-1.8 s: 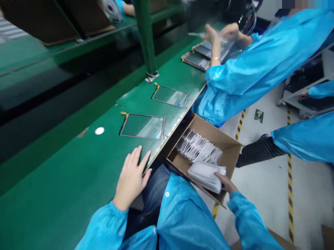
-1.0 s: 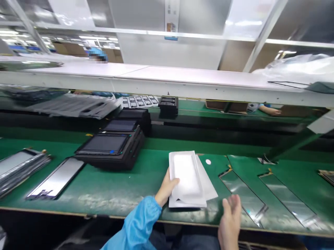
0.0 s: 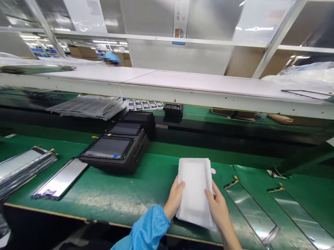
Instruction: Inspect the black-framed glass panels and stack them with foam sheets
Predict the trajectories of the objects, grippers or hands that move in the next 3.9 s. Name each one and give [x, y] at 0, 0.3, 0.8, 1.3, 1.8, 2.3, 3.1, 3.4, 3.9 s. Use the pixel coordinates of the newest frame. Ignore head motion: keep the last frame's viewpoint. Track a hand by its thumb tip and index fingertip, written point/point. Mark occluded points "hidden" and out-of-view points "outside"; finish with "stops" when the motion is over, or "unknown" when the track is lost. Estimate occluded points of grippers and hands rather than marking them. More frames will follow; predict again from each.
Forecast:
bunch of white foam sheets: [195, 191] [184, 183] [161, 181] [158, 183] [159, 180] [161, 178] [169, 162] [215, 127] [173, 154]
stack of black panel frames: hidden hidden hidden hidden hidden [153, 210] [162, 198] [171, 186] [163, 189]
left hand: [187, 181]/[186, 174] [172, 178]/[163, 160] [146, 187]/[138, 166] [142, 179]/[142, 178] [141, 172]/[141, 176] [140, 160]/[140, 164] [160, 190]/[152, 161] [160, 182]/[159, 178] [155, 180]/[153, 175]
right hand: [205, 188]/[206, 178] [197, 185]/[199, 169] [182, 178]/[178, 160] [174, 168]/[172, 166] [178, 164]/[175, 162] [184, 166]/[174, 163] [188, 147]/[187, 149] [240, 140]/[242, 129] [172, 172]/[163, 170]

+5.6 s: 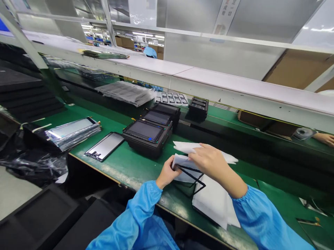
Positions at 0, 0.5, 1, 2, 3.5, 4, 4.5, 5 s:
bunch of white foam sheets: [201, 151] [194, 151] [274, 118] [230, 181] hidden hidden hidden hidden
stack of black panel frames: [188, 179] [189, 178] [186, 170] [173, 165] stops
bunch of white foam sheets: [214, 201] [214, 201] [214, 201] [214, 201] hidden [214, 196] [214, 191] [230, 185]
left hand: [182, 171]/[181, 162] [182, 171]/[180, 160] [185, 168]/[180, 161] [179, 148]/[176, 146] unknown
right hand: [194, 153]/[195, 158] [201, 141]/[202, 147] [288, 135]/[281, 136] [255, 183]/[260, 176] unknown

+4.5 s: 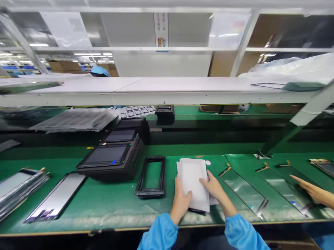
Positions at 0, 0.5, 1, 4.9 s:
bunch of white foam sheets: [194, 183] [201, 171] [201, 167] hidden
stack of black panel frames: [196, 210] hidden hidden [195, 177]
left hand: [193, 193]/[180, 175] [190, 176]/[180, 160] [190, 165]/[181, 156] [195, 170]/[190, 168]
right hand: [200, 175]/[202, 170] [207, 180]/[211, 165] [212, 162]/[207, 159] unknown

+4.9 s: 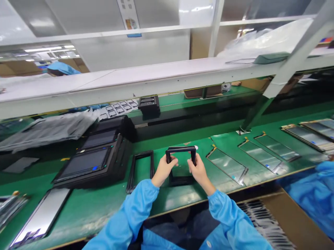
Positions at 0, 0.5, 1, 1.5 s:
stack of black panel frames: [182, 165] [183, 169] [186, 171] [185, 172]
left hand: [179, 159]/[176, 158] [179, 164]/[175, 161] [176, 165]/[176, 163] [178, 167]/[175, 165]

